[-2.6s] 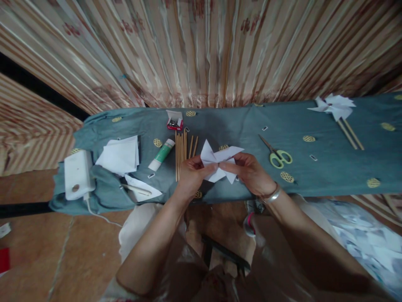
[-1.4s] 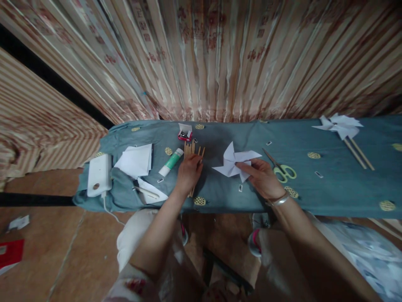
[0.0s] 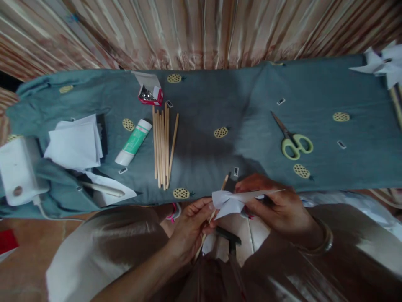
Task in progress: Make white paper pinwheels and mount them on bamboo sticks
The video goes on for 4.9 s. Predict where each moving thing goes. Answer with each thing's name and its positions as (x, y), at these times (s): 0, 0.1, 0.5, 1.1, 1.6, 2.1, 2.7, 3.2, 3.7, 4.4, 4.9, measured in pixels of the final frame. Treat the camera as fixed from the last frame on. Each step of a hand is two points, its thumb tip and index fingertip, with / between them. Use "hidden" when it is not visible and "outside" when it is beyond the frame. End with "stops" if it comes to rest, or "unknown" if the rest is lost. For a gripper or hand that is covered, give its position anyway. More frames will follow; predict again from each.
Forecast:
white paper pinwheel: (234, 200) (230, 203) (221, 196) (215, 190) (214, 190) (214, 190) (215, 186) (213, 182) stops
bamboo stick: (211, 219) (211, 216) (210, 210) (210, 209) (211, 207) (211, 206) (209, 207) (204, 234) (207, 238) stops
left hand: (221, 205)/(220, 210) (218, 207)/(217, 211) (217, 204)/(216, 209) (213, 202)/(214, 215) (212, 202)/(212, 220) (212, 202)/(208, 224) (213, 202)/(213, 217) (216, 217)/(214, 211) (221, 217)/(215, 211) stops
right hand: (242, 197)/(236, 196) (240, 201)/(233, 198) (231, 193)/(223, 191) (223, 186)/(216, 187) (223, 187)/(215, 186) (222, 188)/(217, 184) (218, 182)/(215, 184) (217, 182)/(223, 181) (216, 181)/(219, 174) unknown

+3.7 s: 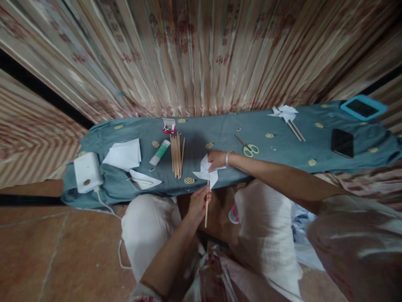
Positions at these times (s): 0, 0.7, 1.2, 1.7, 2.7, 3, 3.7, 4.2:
white paper pinwheel: (208, 172) (208, 172) (207, 173) (208, 163) (210, 137) (204, 120) (203, 118) (217, 122)
bamboo stick: (207, 200) (207, 201) (208, 201) (208, 200) (207, 169) (206, 148) (207, 144) (215, 149)
left hand: (214, 186)/(211, 188) (214, 186)/(211, 189) (214, 186)/(211, 189) (214, 186)/(211, 189) (214, 153)/(213, 155) (208, 137)/(208, 136) (212, 141)/(209, 142) (221, 148)/(217, 147)

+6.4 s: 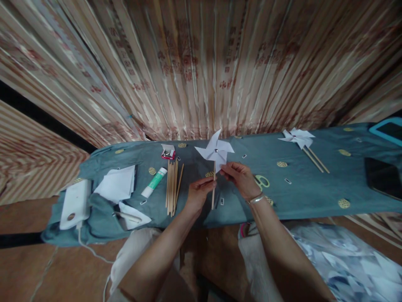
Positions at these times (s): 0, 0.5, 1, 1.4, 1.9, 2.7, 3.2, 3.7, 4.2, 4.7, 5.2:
white paper pinwheel: (216, 150) (216, 151) (223, 154) (219, 152) (220, 152) (224, 155) (219, 152) (220, 152) (223, 154) (224, 154) (220, 152)
right hand: (221, 167)/(224, 173) (234, 161)/(237, 174) (236, 159)/(238, 164) (230, 163)/(232, 170) (221, 168)/(223, 175) (240, 156)/(241, 159) (232, 161)/(234, 168) (222, 168)/(224, 177) (249, 156)/(248, 161) (238, 158)/(239, 162) (232, 162)/(233, 168)

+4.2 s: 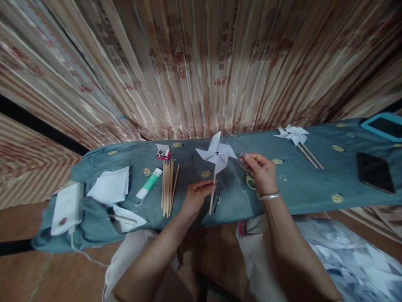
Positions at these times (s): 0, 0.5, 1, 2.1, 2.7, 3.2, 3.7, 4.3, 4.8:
right hand: (243, 155)/(242, 160) (232, 157)/(234, 161) (226, 161)/(228, 167) (233, 159)/(234, 170) (237, 156)/(236, 161) (231, 160)/(233, 166) (224, 166)/(227, 170) (218, 169)/(221, 176) (216, 170)/(217, 178)

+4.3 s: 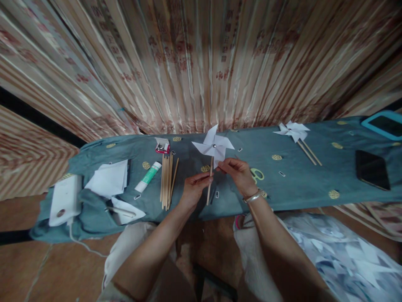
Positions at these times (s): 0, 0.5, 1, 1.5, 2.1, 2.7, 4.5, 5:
white paper pinwheel: (214, 145) (215, 146) (214, 148) (210, 147) (209, 147) (210, 148) (287, 127) (284, 129)
bamboo stick: (211, 175) (210, 176) (207, 178) (204, 177) (205, 176) (205, 177) (294, 152) (293, 151)
left hand: (215, 179)/(213, 174) (216, 178)/(214, 174) (216, 180)/(214, 176) (215, 179)/(213, 174) (215, 179)/(212, 174) (216, 180)/(213, 175) (220, 193)/(216, 179) (219, 193)/(215, 180)
right hand: (218, 163)/(221, 171) (216, 164)/(216, 173) (233, 152)/(234, 154) (225, 157)/(228, 161) (216, 163)/(222, 169) (208, 165)/(215, 173) (290, 147)/(296, 148) unknown

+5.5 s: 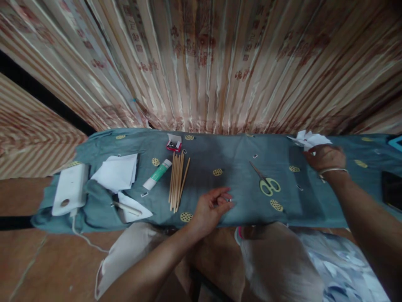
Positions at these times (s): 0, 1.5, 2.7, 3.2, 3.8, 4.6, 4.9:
white paper square: (117, 172) (117, 172) (118, 171) (118, 171) (126, 167) (200, 178) (199, 187)
white paper square: hidden hidden hidden hidden (128, 171) (196, 179) (172, 184)
right hand: (296, 152)/(300, 154) (202, 182)/(200, 185) (202, 183)/(200, 186) (202, 183)/(200, 185) (203, 183)/(200, 184) (198, 187)/(199, 187) (202, 183)/(205, 187)

